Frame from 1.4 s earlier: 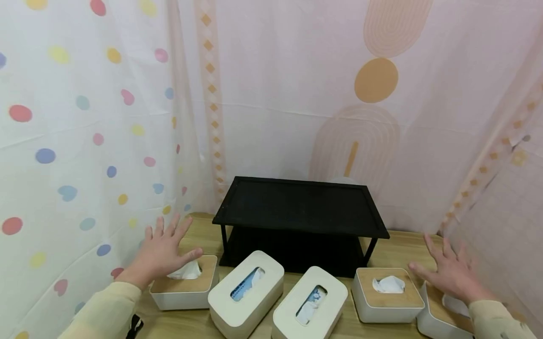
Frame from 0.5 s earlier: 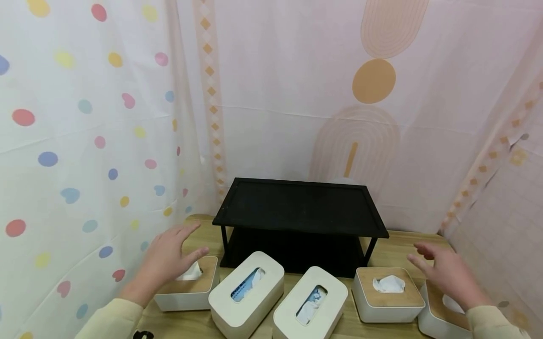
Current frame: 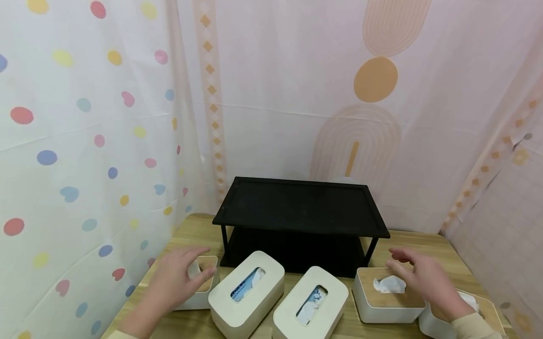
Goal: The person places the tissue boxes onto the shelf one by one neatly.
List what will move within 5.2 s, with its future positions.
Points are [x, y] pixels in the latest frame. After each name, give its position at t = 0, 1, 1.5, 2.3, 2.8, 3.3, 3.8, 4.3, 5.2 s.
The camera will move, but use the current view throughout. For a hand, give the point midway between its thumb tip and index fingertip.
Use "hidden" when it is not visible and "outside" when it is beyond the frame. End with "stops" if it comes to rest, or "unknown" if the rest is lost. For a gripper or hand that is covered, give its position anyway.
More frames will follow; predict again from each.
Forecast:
cream rectangular tissue box: [247, 293] [247, 293] [247, 293] [247, 293] [247, 293] [247, 293] [250, 294] [259, 292] [260, 287]
left hand: [203, 259] [218, 279] [225, 290] [221, 304] [216, 303] [214, 301] [219, 301] [219, 291] [222, 285]
right hand: [373, 255] [337, 261] [317, 267] [293, 267] [275, 269] [265, 274] [264, 266] [274, 267] [276, 274]

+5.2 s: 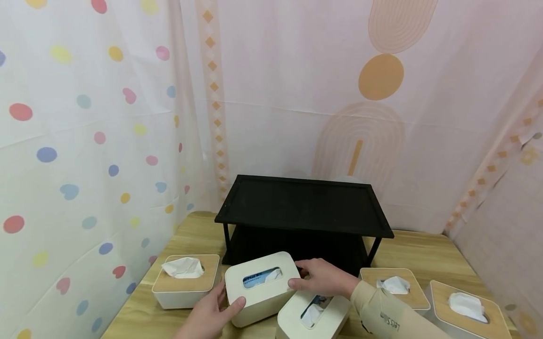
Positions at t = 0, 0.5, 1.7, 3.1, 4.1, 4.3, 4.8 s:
cream rectangular tissue box: [262, 286] [263, 284] [274, 264] [273, 260] [269, 255] [267, 255] [265, 250]
left hand: [225, 284] [225, 277] [240, 263] [238, 256] [232, 253] [231, 251] [229, 245]
right hand: [278, 273] [279, 269] [288, 263] [287, 255] [285, 251] [283, 249] [280, 248]

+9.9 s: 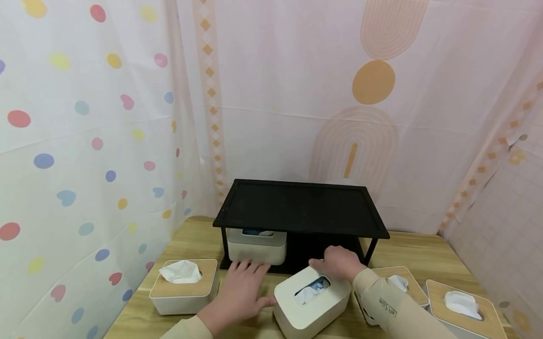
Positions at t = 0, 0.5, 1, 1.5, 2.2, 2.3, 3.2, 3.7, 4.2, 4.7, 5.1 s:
cream rectangular tissue box: [312, 301] [309, 299] [307, 295] [310, 280] [315, 272] [315, 272] [317, 265] [317, 263] [317, 262] [317, 258] [317, 257]
left hand: [262, 282] [261, 285] [267, 294] [271, 282] [274, 272] [275, 272] [277, 264] [277, 262] [276, 260] [277, 256] [279, 252]
right hand: [305, 263] [316, 267] [318, 285] [322, 280] [329, 275] [330, 275] [331, 270] [332, 271] [331, 268] [332, 262] [333, 259]

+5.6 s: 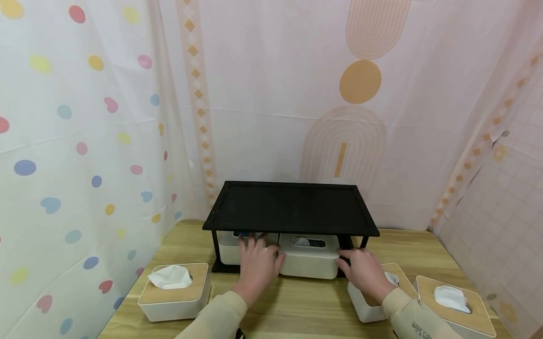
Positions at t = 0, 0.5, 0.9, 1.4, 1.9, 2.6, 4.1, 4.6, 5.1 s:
square tissue box with wooden lid: [175, 291] [175, 291] [175, 291] [175, 291] [175, 291] [175, 291] [177, 291] [200, 295] [254, 301]
left hand: [270, 250] [271, 247] [272, 245] [272, 246] [274, 252] [276, 259] [134, 286] [164, 283] [226, 290]
right hand: [323, 255] [322, 253] [321, 251] [321, 253] [320, 255] [322, 258] [226, 294] [230, 294] [271, 291]

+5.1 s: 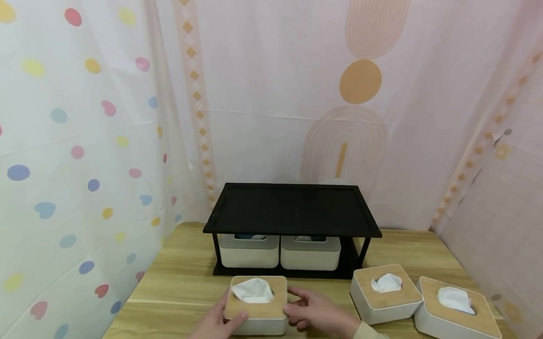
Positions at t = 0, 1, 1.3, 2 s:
square tissue box with wooden lid: [256, 304] [276, 302] [276, 302] hidden
right hand: [273, 294] [292, 288] [293, 287] unknown

